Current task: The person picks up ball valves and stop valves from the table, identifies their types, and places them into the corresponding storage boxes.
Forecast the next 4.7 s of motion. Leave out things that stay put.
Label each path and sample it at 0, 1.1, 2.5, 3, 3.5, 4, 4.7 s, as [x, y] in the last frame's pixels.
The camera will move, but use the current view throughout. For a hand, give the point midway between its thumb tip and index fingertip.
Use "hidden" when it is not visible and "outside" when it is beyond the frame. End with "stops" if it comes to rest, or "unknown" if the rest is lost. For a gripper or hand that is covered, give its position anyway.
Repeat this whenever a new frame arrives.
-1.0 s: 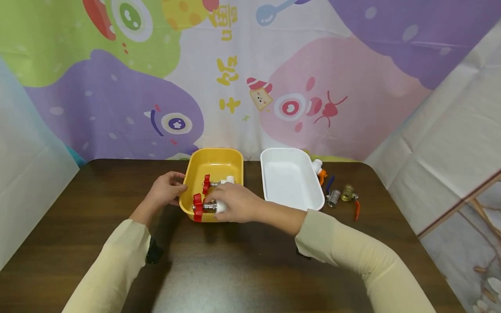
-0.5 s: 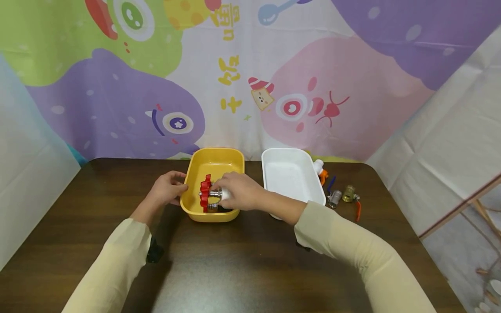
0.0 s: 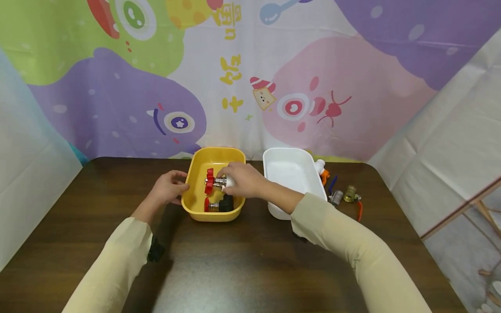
white stop valve with red handwheel: [222, 183] [222, 170] [222, 164] [223, 164] [223, 166] [223, 167] [223, 170]
right hand: [220, 183] [221, 172] stops

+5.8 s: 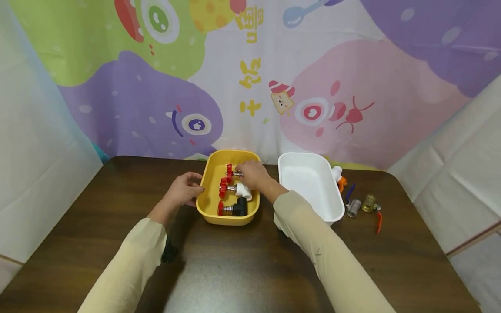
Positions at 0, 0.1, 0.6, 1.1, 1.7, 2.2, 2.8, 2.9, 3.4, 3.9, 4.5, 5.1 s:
left hand: [204, 182] [204, 182] [204, 182] [202, 178] [205, 171] [227, 169] [255, 174] [258, 175] [270, 180] [277, 183] [279, 185] [280, 188]
right hand: [235, 173] [235, 173] [235, 170] [241, 166] [252, 168] [268, 168] [287, 169] [290, 169] [301, 170] [317, 171] [338, 172] [365, 180]

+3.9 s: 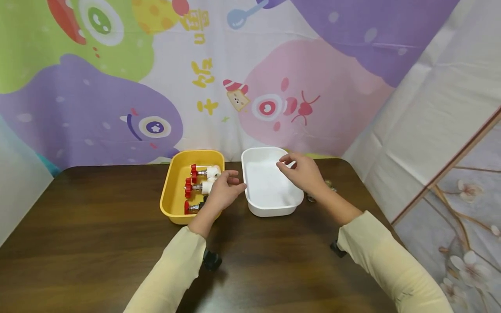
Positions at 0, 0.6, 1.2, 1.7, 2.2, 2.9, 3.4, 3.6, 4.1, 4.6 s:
brass ball valve with red lever: [330, 186] [330, 186] [330, 186] [330, 186] [327, 190] [328, 187] [330, 187] [330, 186] [332, 181] [330, 175]
right hand: [275, 163] [295, 162] [320, 168] [325, 174] [323, 180] [321, 181] [319, 188] [319, 188] [324, 180] [321, 173]

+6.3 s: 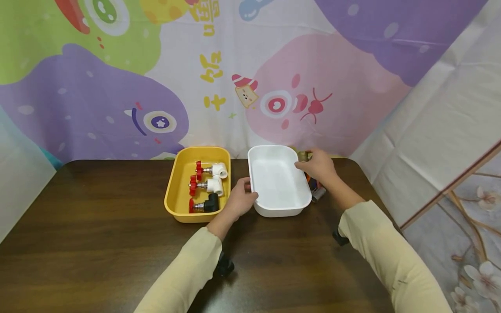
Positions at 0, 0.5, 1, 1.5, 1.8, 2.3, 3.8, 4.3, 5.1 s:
brass ball valve with red lever: [305, 158] [295, 157] [287, 158] [280, 159] [276, 160] [270, 162] [260, 170] stops
right hand: [296, 157] [287, 156] [279, 157] [272, 159] [269, 160] [263, 162] [254, 169] stops

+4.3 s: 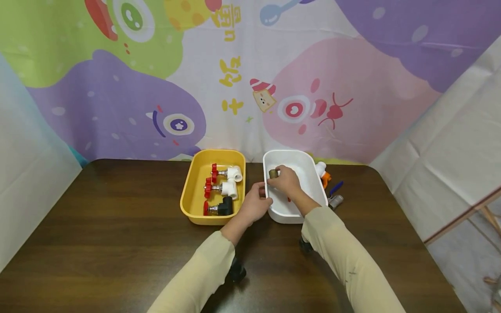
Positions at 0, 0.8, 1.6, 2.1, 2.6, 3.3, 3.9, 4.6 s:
right hand: [269, 174] [269, 175] [273, 171] [286, 162] [306, 160] [328, 175] [329, 190] [325, 198]

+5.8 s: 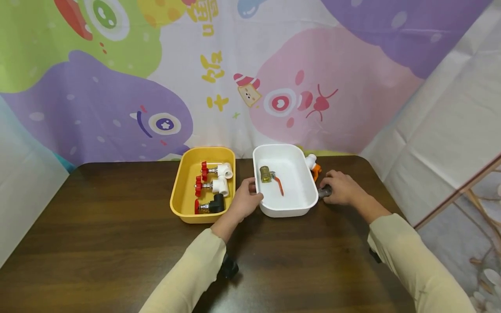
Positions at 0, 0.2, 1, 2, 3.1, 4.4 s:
silver ball valve with blue lever: [325, 191] [324, 192] [323, 190] [316, 164] [289, 157] [273, 158]
right hand: [317, 192] [316, 192] [313, 191] [312, 165] [288, 159] [276, 160]

